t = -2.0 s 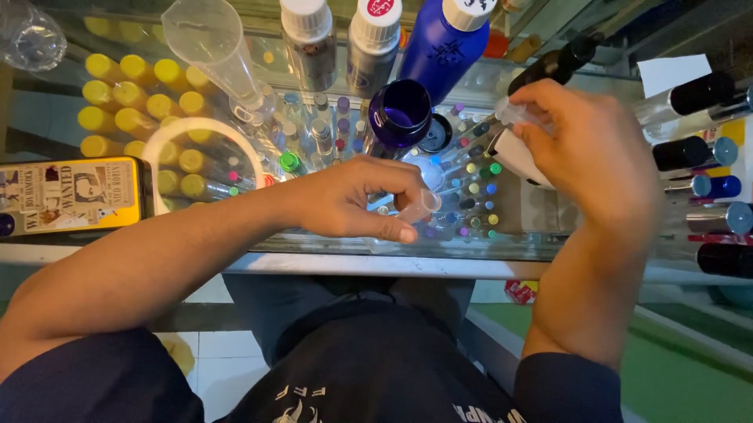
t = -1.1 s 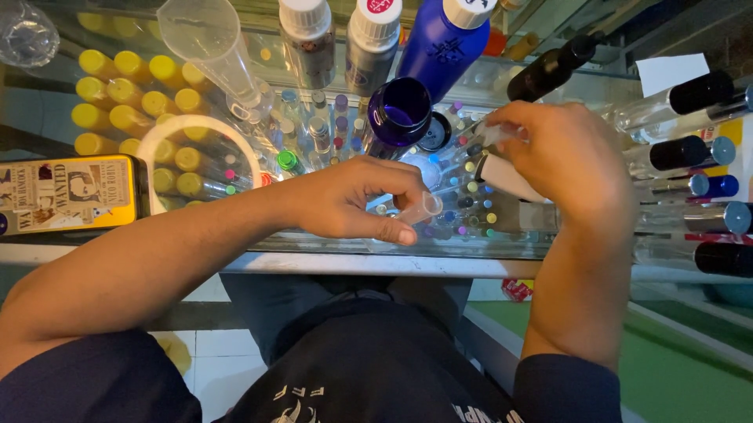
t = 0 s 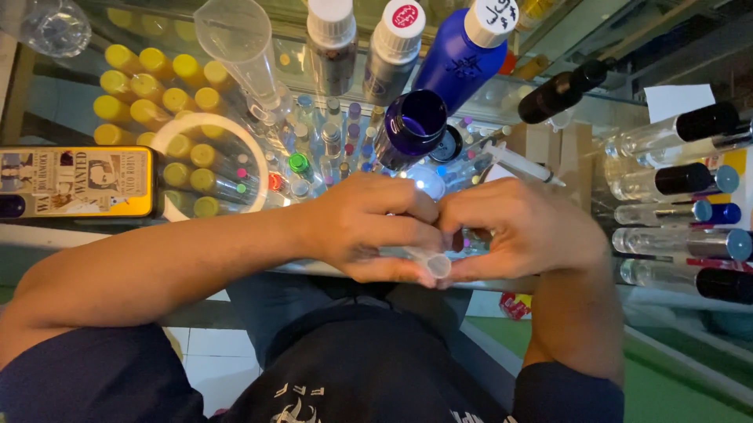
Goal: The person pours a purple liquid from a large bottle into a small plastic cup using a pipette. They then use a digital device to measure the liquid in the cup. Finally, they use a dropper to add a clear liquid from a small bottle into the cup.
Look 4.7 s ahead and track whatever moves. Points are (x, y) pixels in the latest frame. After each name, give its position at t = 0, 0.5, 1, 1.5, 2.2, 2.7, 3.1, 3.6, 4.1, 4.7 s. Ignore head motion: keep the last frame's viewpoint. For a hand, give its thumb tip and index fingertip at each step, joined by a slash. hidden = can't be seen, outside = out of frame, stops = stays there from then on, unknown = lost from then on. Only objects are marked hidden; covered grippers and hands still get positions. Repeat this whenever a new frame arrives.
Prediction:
narrow clear graduated cylinder: (428, 261) (497, 237) (629, 161) (581, 131) (568, 111) (548, 126) (524, 127) (516, 124) (523, 111) (532, 110)
clear conical measuring cup: (246, 56) (246, 56) (246, 56) (283, 126) (397, 87) (397, 113) (409, 120) (412, 121) (415, 125) (416, 130)
left hand: (428, 283)/(442, 248) (332, 180)/(310, 108) (300, 95)/outside (302, 197)/(326, 108) (452, 121)/(397, 13) (417, 143)/(397, 61) (426, 151)/(407, 74) (431, 152)/(417, 75) (434, 154)/(419, 76) (429, 156)/(419, 86)
right hand: (441, 281)/(451, 252) (479, 268)/(459, 250) (579, 139)/(576, 181) (561, 138)/(549, 107) (578, 117)/(566, 84) (531, 129)/(523, 107) (508, 118)/(539, 104) (487, 121)/(519, 101) (488, 114)/(518, 102) (495, 115)/(514, 102)

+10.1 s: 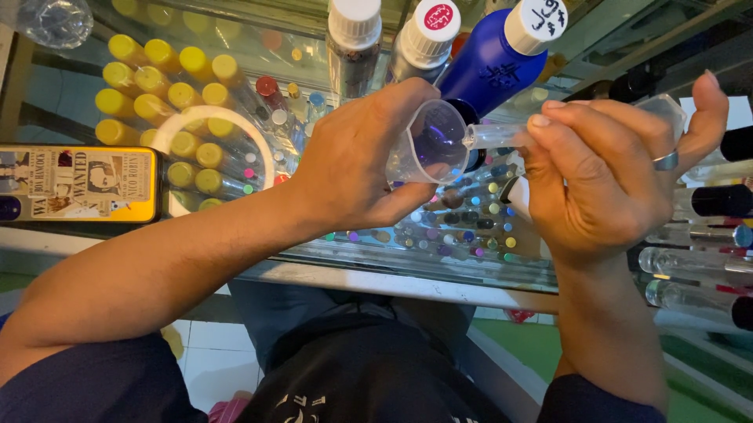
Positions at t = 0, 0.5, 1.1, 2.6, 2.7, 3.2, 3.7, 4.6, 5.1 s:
narrow clear graduated cylinder: (562, 129) (563, 129) (564, 130) (580, 141) (571, 140) (573, 147) (691, 114) (579, 102) (577, 99)
clear conical measuring cup: (425, 145) (424, 145) (424, 145) (428, 153) (429, 154) (424, 148) (398, 129) (405, 127) (407, 124)
left hand: (437, 170)/(431, 100) (438, 169)/(431, 100) (438, 171)/(432, 99) (446, 167)/(439, 103) (448, 166)/(440, 105) (443, 169)/(433, 101) (437, 169)/(401, 78) (434, 163)/(414, 79) (438, 160)/(417, 80)
right hand: (515, 123)/(534, 124) (516, 119)/(535, 124) (513, 122)/(533, 124) (533, 128)/(529, 136) (541, 114)/(522, 133) (549, 154)/(580, 126) (654, 111)/(723, 99) (558, 103)/(603, 88) (552, 171)/(566, 166)

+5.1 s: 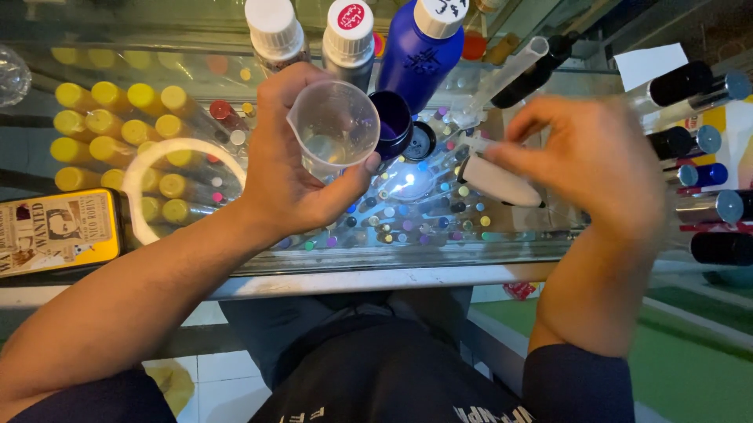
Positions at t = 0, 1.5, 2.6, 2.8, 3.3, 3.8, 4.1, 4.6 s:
clear conical measuring cup: (332, 129) (359, 123) (400, 141) (406, 147) (417, 170) (418, 174) (419, 176) (424, 177)
white handheld electric mixer: (501, 181) (571, 129) (718, 79) (696, 89) (650, 136) (628, 149) (617, 151) (579, 158)
left hand: (371, 158)/(329, 87) (372, 165)/(334, 92) (365, 181)/(357, 125) (370, 180)/(366, 128) (387, 190)/(383, 143) (383, 193)/(383, 148) (380, 190)/(385, 151) (385, 194)/(386, 153)
right hand: (494, 149)/(507, 142) (568, 182)/(541, 93) outside outside (716, 173)/(705, 104) (693, 184)/(677, 111) (672, 176)/(660, 124) (630, 192)/(614, 123)

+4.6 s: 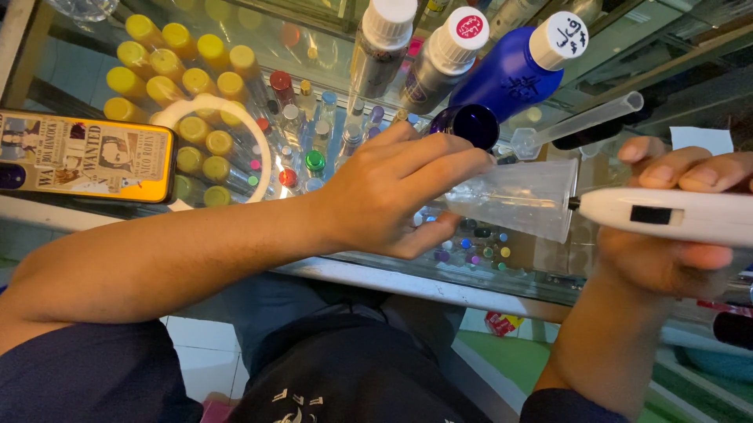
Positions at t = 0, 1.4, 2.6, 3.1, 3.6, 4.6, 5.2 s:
white handheld electric mixer: (665, 214) (673, 219) hidden (653, 216) (661, 217) (645, 215) (680, 221)

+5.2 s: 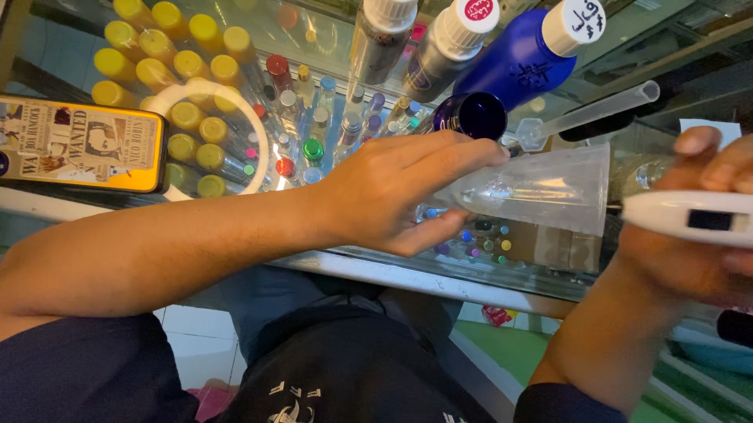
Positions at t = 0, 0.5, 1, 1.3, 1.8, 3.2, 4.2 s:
white handheld electric mixer: (697, 217) (703, 220) (664, 214) (678, 215) (711, 220) (693, 216) (657, 210)
right hand: (749, 260)/(732, 210) outside/(732, 212) (720, 263)/(706, 189) (725, 256)/(717, 194) outside/(744, 203) (747, 252)/(725, 207) (707, 254)/(693, 184)

